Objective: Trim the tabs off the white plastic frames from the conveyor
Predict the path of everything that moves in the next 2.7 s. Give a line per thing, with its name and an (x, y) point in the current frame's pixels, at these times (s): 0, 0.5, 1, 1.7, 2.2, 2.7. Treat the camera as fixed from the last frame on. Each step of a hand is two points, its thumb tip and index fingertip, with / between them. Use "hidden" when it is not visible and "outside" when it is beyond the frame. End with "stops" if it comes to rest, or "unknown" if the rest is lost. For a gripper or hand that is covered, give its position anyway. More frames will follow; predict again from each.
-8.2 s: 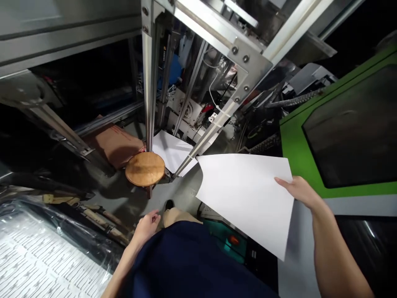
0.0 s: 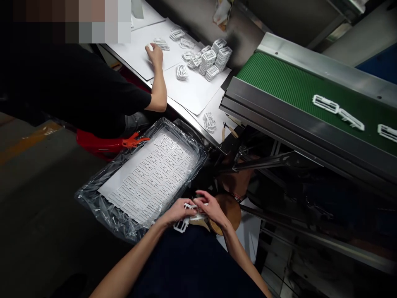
white plastic frame: (184, 219) (201, 207) (223, 212) (223, 216) (224, 218) (224, 213)
left hand: (195, 212)/(190, 205) (188, 181)/(185, 180) (162, 170)/(154, 163) (156, 159)/(148, 153) (151, 159)/(143, 154) (162, 170)/(154, 163)
right hand: (197, 203)/(196, 193) (202, 203)/(207, 201) (226, 209)/(228, 211) (227, 213)/(229, 216) (227, 215)/(229, 217) (228, 210)/(229, 213)

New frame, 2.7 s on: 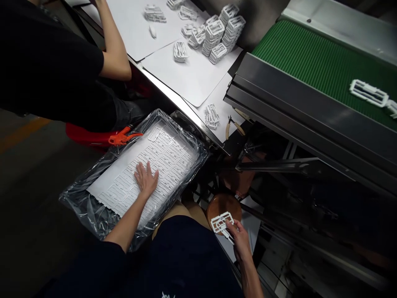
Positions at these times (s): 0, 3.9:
white plastic frame: (222, 223) outside
left hand: (156, 170)/(146, 162) outside

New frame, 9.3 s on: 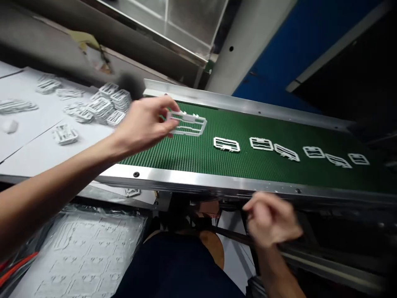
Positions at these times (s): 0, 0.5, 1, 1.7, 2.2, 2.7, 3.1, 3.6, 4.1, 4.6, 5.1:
white plastic frame: (186, 123) (122, 243) (132, 235) (164, 233) (165, 233) (165, 232) (160, 254) (164, 261) (168, 260) (172, 258) (170, 261)
tan-handled cutting pliers: hidden hidden (168, 203) (191, 215) (192, 216) (192, 216) (185, 224) (188, 222) (190, 223) stops
left hand: (177, 127)/(176, 119) (112, 248)/(109, 239) (125, 236)/(122, 228) (155, 232)/(154, 224) (153, 227)/(154, 225) (154, 224)/(154, 221) (167, 243)/(160, 256) (161, 254)/(168, 256) (167, 251)/(165, 264) (170, 250)/(170, 261) (167, 262)/(173, 256)

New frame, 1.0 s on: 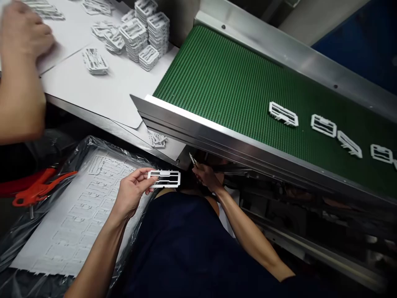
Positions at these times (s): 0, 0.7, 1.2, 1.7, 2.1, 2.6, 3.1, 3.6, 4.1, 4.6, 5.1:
white plastic frame: (164, 179) (195, 186) (196, 186) (196, 185) (193, 201) (196, 207) (199, 208) (202, 207) (200, 208) (200, 209) (196, 210)
tan-handled cutting pliers: (194, 162) (222, 178) (224, 179) (224, 179) (218, 183) (220, 183) (223, 184) (225, 183) (223, 184) (222, 186) (218, 195)
left hand: (159, 178)/(155, 171) (188, 182)/(185, 175) (186, 177)/(184, 176) (188, 175)/(185, 173) (200, 194)/(191, 202) (194, 201)/(198, 205) (200, 201)/(195, 210) (202, 201)/(199, 209) (200, 209)/(203, 206) (199, 209)/(200, 208) (205, 203)/(190, 206)
right hand: (193, 166)/(195, 171) (207, 189)/(214, 182) (209, 190)/(215, 183) (210, 189)/(215, 183) (205, 199)/(210, 189) (207, 199)/(212, 188) (209, 198)/(214, 187) (211, 196)/(216, 187) (209, 198)/(215, 188) (209, 199)/(215, 189) (208, 203)/(213, 195)

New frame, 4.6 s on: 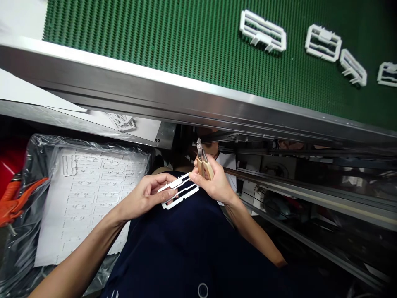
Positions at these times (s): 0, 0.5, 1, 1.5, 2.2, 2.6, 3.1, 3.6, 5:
white plastic frame: (179, 191) (176, 193) (176, 196) (177, 188) (180, 183) (178, 182) (179, 180) (179, 180) (182, 197)
tan-handled cutting pliers: (203, 161) (199, 171) (198, 180) (204, 165) (208, 161) (207, 161) (209, 158) (210, 156) (201, 191)
left hand: (178, 192)/(181, 190) (186, 183)/(170, 190) (188, 187)/(167, 192) (161, 185)/(168, 184) (163, 193)/(164, 189) (162, 184)/(162, 188) (162, 183)/(161, 186) (162, 183)/(161, 186) (177, 186)/(174, 192)
right hand: (189, 179)/(195, 166) (189, 182)/(193, 173) (188, 187)/(190, 177) (191, 178)/(196, 167) (192, 175)/(199, 165) (194, 173)/(199, 165) (202, 163)/(201, 166) (203, 163)/(201, 166) (208, 194)/(203, 185)

